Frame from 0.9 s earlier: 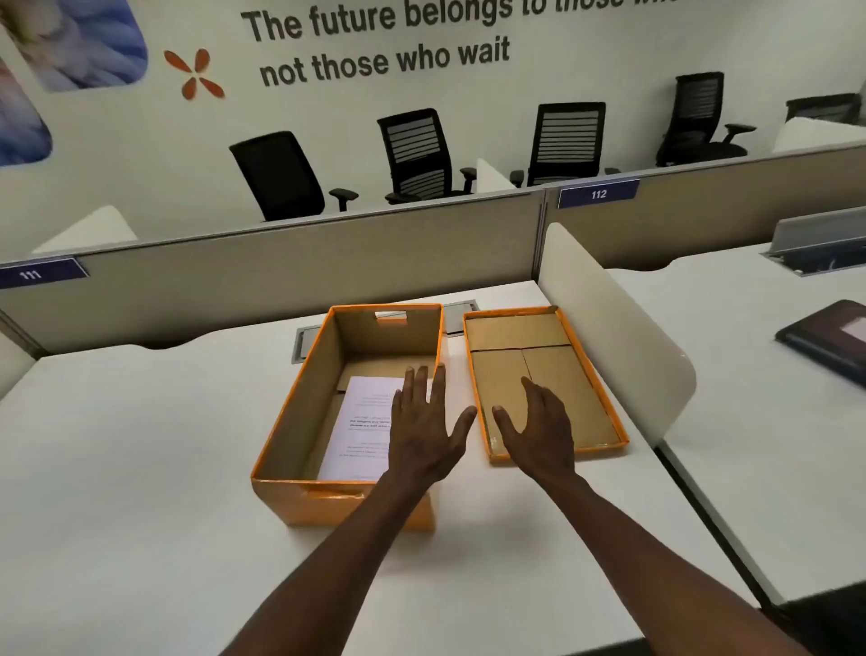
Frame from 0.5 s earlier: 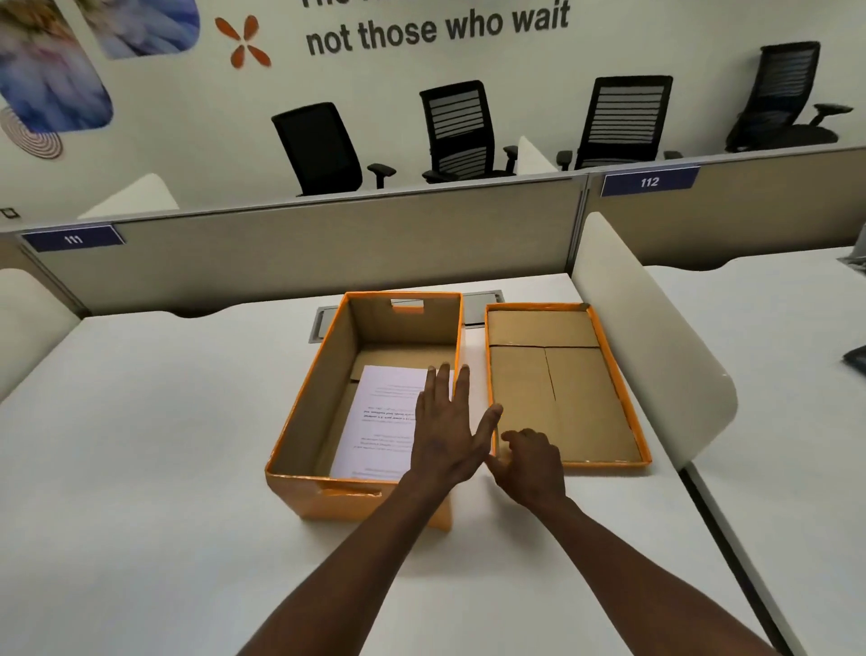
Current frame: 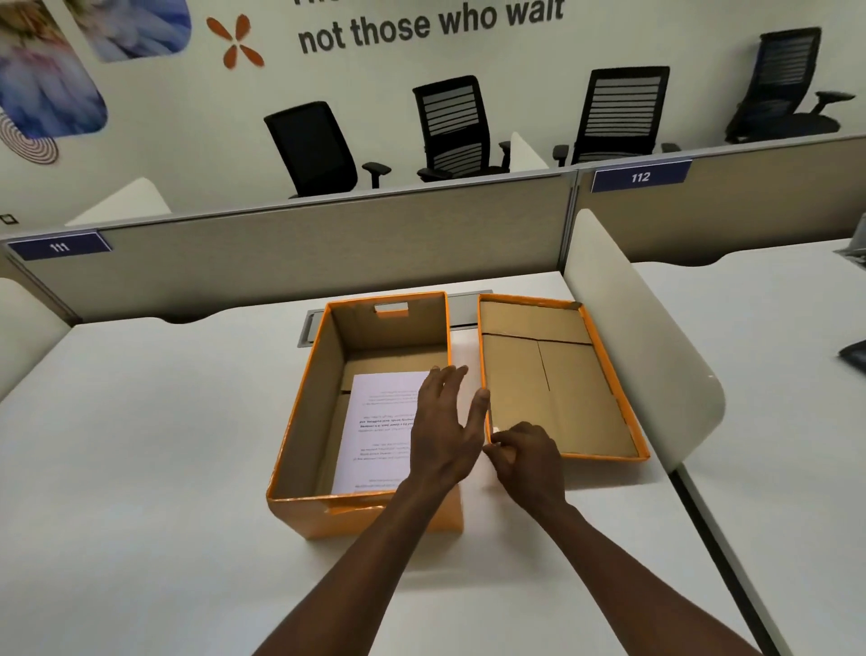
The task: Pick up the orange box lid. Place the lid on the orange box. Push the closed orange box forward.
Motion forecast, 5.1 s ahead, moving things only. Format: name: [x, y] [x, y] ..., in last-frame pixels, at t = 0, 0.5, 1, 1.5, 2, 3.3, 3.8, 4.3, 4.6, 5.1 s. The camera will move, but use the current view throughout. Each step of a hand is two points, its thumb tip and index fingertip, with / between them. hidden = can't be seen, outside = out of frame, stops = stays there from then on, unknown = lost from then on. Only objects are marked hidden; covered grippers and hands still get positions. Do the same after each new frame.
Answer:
orange box lid: [556, 379] [556, 379] [580, 381] [492, 355] [328, 339] [368, 391] [368, 391] [365, 391] [362, 391] [340, 405]
orange cardboard box: [374, 410] [374, 410] [374, 410] [374, 410] [374, 410] [374, 410] [374, 410] [374, 410] [374, 410] [357, 471]
left hand: [484, 391]/[465, 369] [522, 401]/[513, 399] [559, 435]/[543, 399] [417, 391]/[433, 376] [237, 400]/[257, 378] [305, 417]/[290, 397] [312, 419]/[292, 394] [304, 437]/[291, 410] [287, 440]/[288, 416] [264, 483]/[267, 437]
right hand: [490, 442]/[495, 437] [537, 441]/[535, 424] [535, 340]/[540, 344] [546, 264]/[525, 240] [435, 326]/[436, 314] [437, 405]/[460, 380] [440, 402]/[460, 379] [432, 422]/[457, 401] [454, 417]/[458, 417] [430, 442]/[432, 429]

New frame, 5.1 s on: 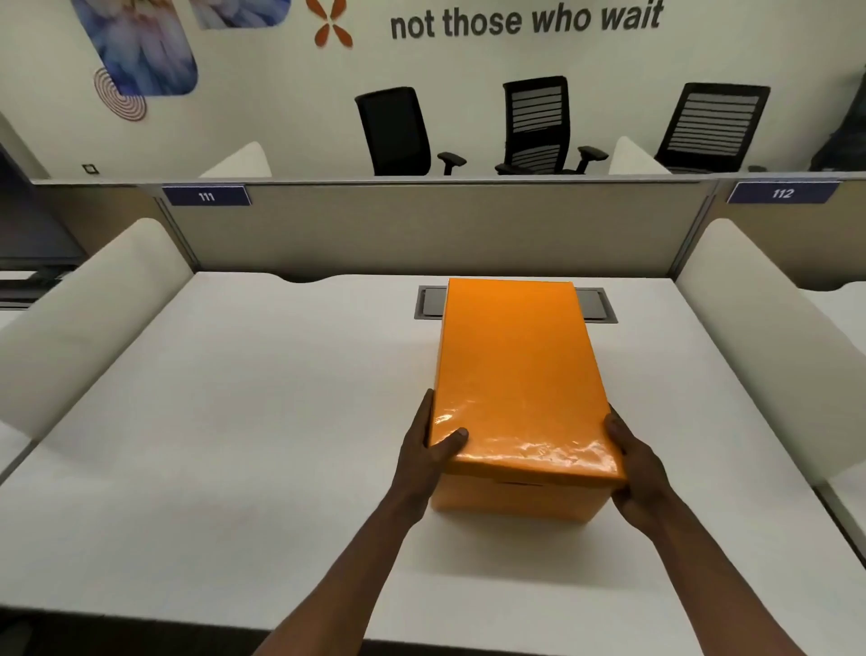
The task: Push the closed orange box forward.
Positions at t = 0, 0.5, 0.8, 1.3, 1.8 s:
orange box lid: [521, 372] [365, 331] [224, 300] [140, 290] [138, 293]
orange cardboard box: [520, 437] [373, 395] [239, 363] [157, 344] [159, 345]
left hand: [468, 431]/[444, 393] [284, 399]/[268, 379] [132, 353]/[135, 342] [58, 333]/[65, 323] [63, 337]/[70, 329]
right hand: [606, 419]/[595, 409] [444, 368]/[441, 352] [298, 334]/[309, 321] [176, 317]/[210, 310] [179, 320]/[213, 313]

